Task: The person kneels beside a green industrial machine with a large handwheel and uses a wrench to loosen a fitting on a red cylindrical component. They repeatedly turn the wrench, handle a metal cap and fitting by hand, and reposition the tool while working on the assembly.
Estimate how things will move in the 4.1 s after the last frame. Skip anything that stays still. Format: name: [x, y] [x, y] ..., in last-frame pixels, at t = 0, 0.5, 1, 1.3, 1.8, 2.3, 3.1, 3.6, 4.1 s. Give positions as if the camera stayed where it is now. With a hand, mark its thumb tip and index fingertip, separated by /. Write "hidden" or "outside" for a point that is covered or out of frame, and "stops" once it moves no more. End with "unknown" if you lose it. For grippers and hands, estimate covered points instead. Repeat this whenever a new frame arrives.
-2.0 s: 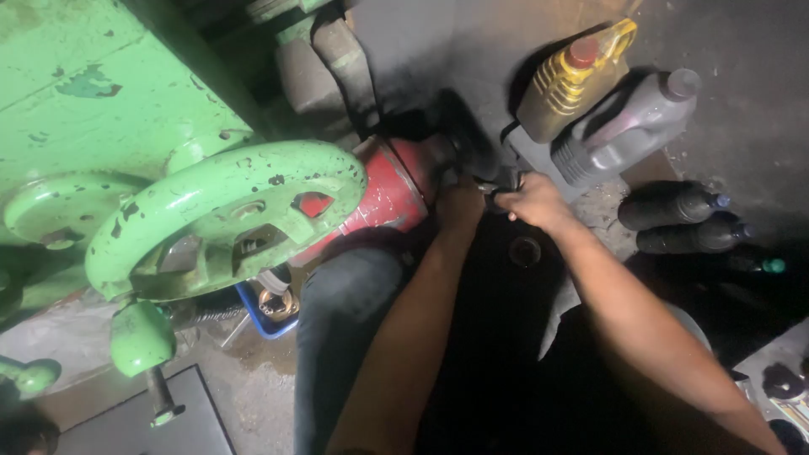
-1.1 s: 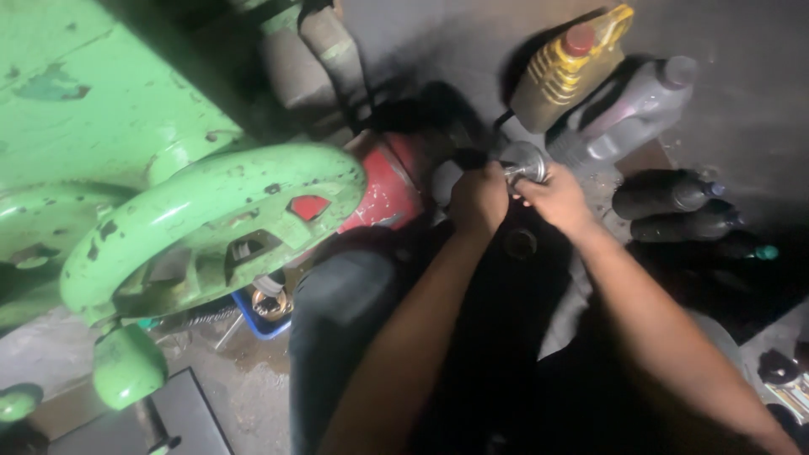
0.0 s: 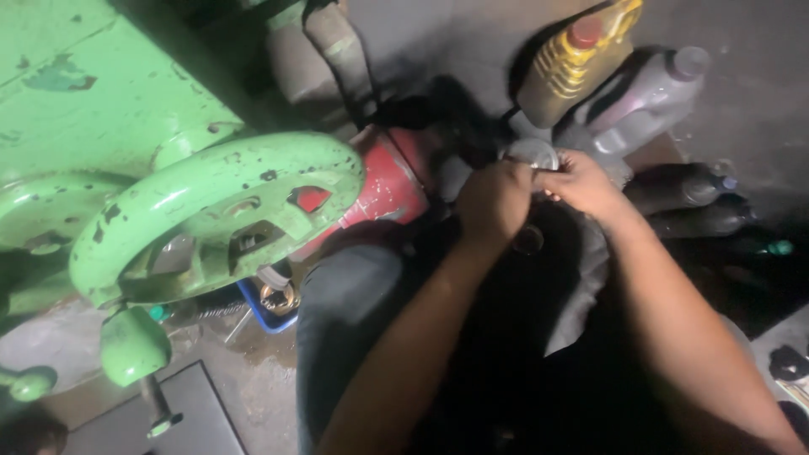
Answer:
metal disc with shaft: [531, 158] [519, 170] [517, 174] [522, 153] [536, 150] [519, 168] [537, 160] [525, 172] [540, 160]
left hand: [525, 163]/[514, 181] [487, 169]/[484, 169] [484, 174]/[475, 175] [493, 168]/[486, 167] [514, 157]/[501, 155] [483, 172]/[476, 168] [520, 175]/[514, 179] [490, 177]/[485, 168] [523, 169]/[516, 182]
right hand: [529, 177]/[531, 174] [508, 192]/[510, 198] [507, 193]/[512, 195] [517, 182]/[518, 179] [522, 171]/[523, 161] [509, 186]/[511, 183] [530, 183]/[530, 177] [520, 188]/[525, 193] [544, 179]/[544, 180]

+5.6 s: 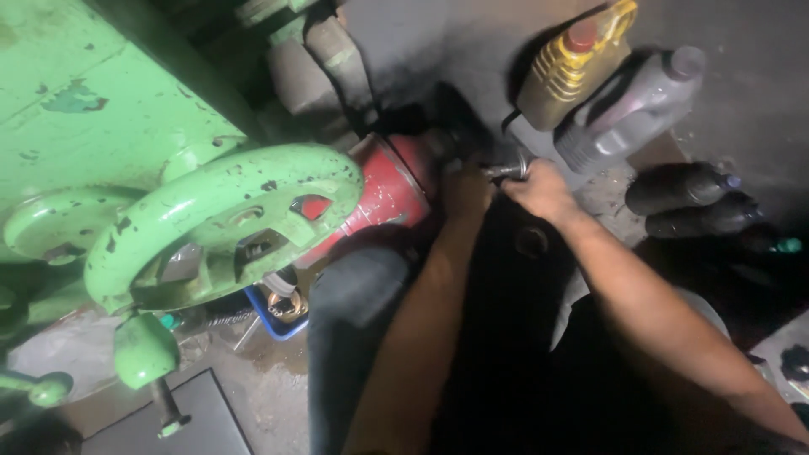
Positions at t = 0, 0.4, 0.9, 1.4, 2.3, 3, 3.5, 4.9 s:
metal disc with shaft: [514, 167] [504, 181] [505, 178] [511, 151] [506, 176] [514, 165] [506, 182] [513, 175]
left hand: [487, 179]/[478, 168] [471, 182]/[465, 182] [473, 178]/[469, 175] [478, 156]/[472, 158] [472, 178]/[467, 181] [482, 175]/[473, 170] [490, 190]/[478, 178] [482, 179]/[475, 174]
right hand: [507, 186]/[504, 176] [501, 198]/[508, 196] [501, 198]/[508, 200] [506, 182]/[506, 167] [498, 193]/[496, 189] [504, 188]/[507, 189] [492, 200]/[496, 195] [505, 192]/[506, 185]

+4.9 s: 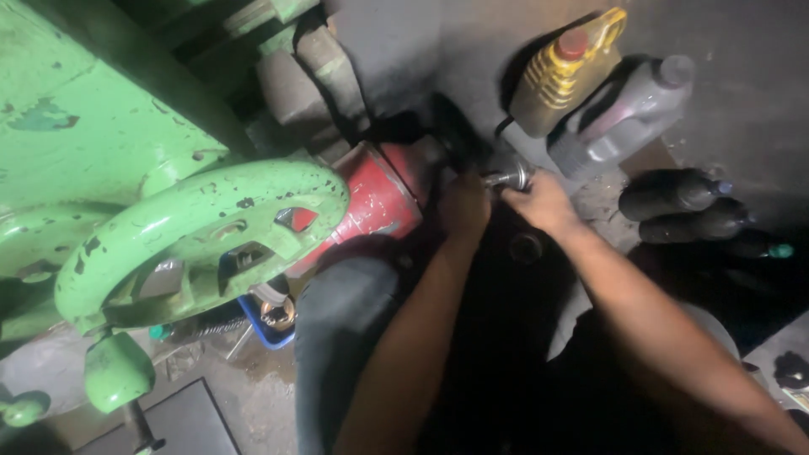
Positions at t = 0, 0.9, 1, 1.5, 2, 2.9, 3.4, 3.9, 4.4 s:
metal disc with shaft: [513, 176] [507, 163] [507, 168] [505, 177] [507, 159] [513, 164] [506, 177] [506, 157] [514, 159]
left hand: [482, 181]/[475, 176] [491, 177]/[477, 162] [478, 179]/[472, 166] [471, 179]/[465, 179] [477, 169]/[472, 166] [492, 177]/[486, 169] [474, 182]/[465, 179] [476, 162]/[466, 158] [488, 168]/[482, 158]

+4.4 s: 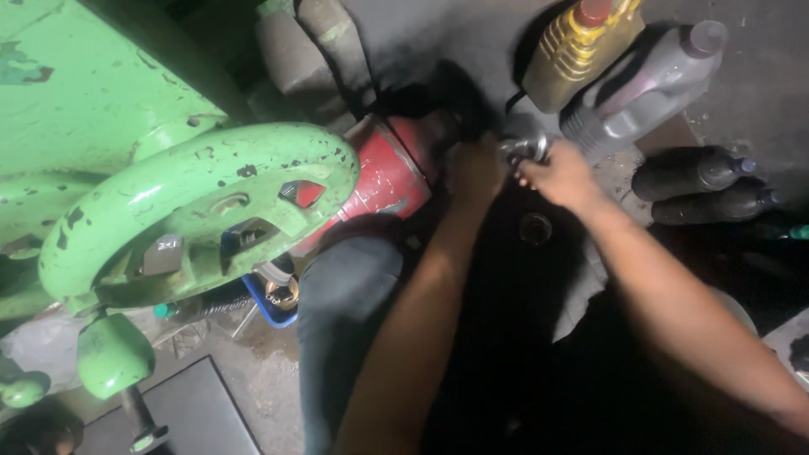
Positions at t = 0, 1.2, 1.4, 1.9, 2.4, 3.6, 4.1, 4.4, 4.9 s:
metal disc with shaft: [525, 143] [520, 157] [530, 142] [518, 157] [515, 164] [521, 156] [600, 110] [616, 162] [618, 205]
left hand: [496, 152]/[491, 141] [491, 159]/[486, 162] [509, 150]/[499, 160] [494, 170]/[490, 171] [478, 160]/[471, 159] [486, 162]/[478, 154] [539, 110]/[547, 107] [561, 159]/[567, 197] [619, 253]/[626, 189]
right hand: [519, 163]/[520, 160] [519, 178]/[523, 186] [528, 170]/[528, 174] [515, 177]/[510, 176] [505, 179]/[508, 186] [517, 174]/[519, 173] [591, 138]/[586, 113] [633, 193]/[643, 158] [780, 143]/[780, 121]

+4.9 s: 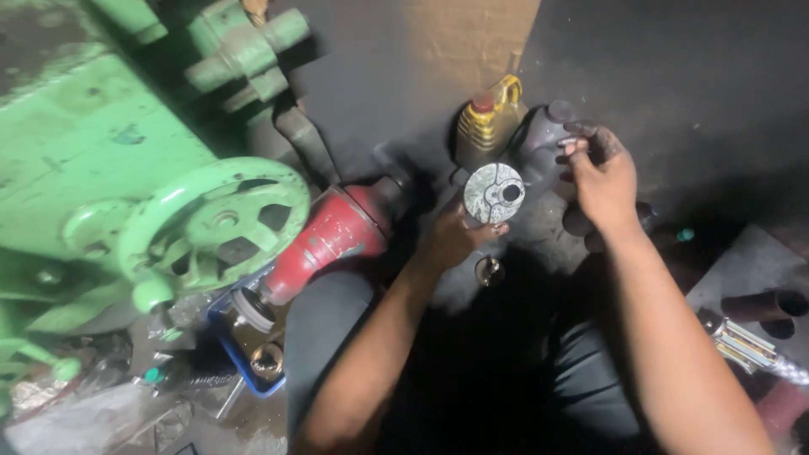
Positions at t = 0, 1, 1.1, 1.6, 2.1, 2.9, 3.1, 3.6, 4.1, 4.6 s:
metal disc with shaft: [494, 195] [490, 252] [485, 249] [514, 132] [469, 172] [472, 200] [475, 195] [479, 200] [482, 205] [485, 204]
small round metal ring: [488, 270] [463, 305] stops
left hand: [502, 226]/[499, 185] [507, 261]/[506, 265] [505, 256]/[505, 260] [475, 154]/[494, 172] [469, 184]/[471, 170] [470, 212]/[475, 207] [470, 213]/[477, 209] [479, 216]/[484, 212] [486, 225]/[491, 218] [488, 222]/[492, 215]
right hand: [570, 141]/[569, 129] [517, 140]/[507, 138] [519, 144]/[512, 144] [563, 118]/[524, 137] [489, 151]/[485, 161] [478, 170]/[480, 194] [482, 169]/[479, 195] [486, 173]/[475, 196] [491, 176]/[485, 200] [494, 177]/[488, 202]

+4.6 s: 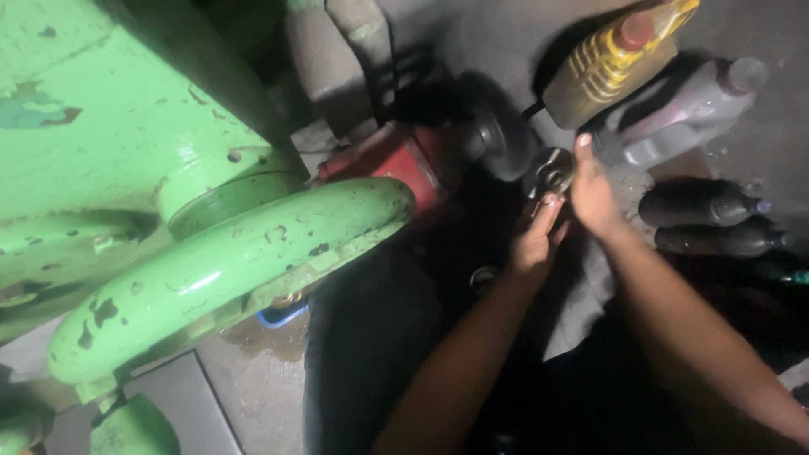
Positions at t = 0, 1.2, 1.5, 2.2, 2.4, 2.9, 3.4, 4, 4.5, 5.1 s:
metal disc with shaft: [551, 173] [533, 174] [528, 176] [542, 164] [552, 163] [545, 167] [542, 165] [546, 166] [536, 163] [522, 171]
left hand: [550, 202]/[555, 190] [533, 202]/[541, 192] [530, 203]/[542, 191] [538, 188]/[542, 190] [542, 200]/[551, 180] [531, 196]/[537, 189] [524, 190]/[534, 185] [541, 203]/[545, 190] [536, 191]/[544, 181] [510, 188]/[523, 187]
right hand: [583, 140]/[553, 168] [557, 137]/[535, 164] [547, 139]/[535, 171] [572, 131]/[549, 146] [583, 124]/[557, 155] [577, 132]/[551, 152] [566, 132]/[548, 145] [573, 130]/[554, 159] [561, 129]/[546, 148] [542, 136]/[527, 178]

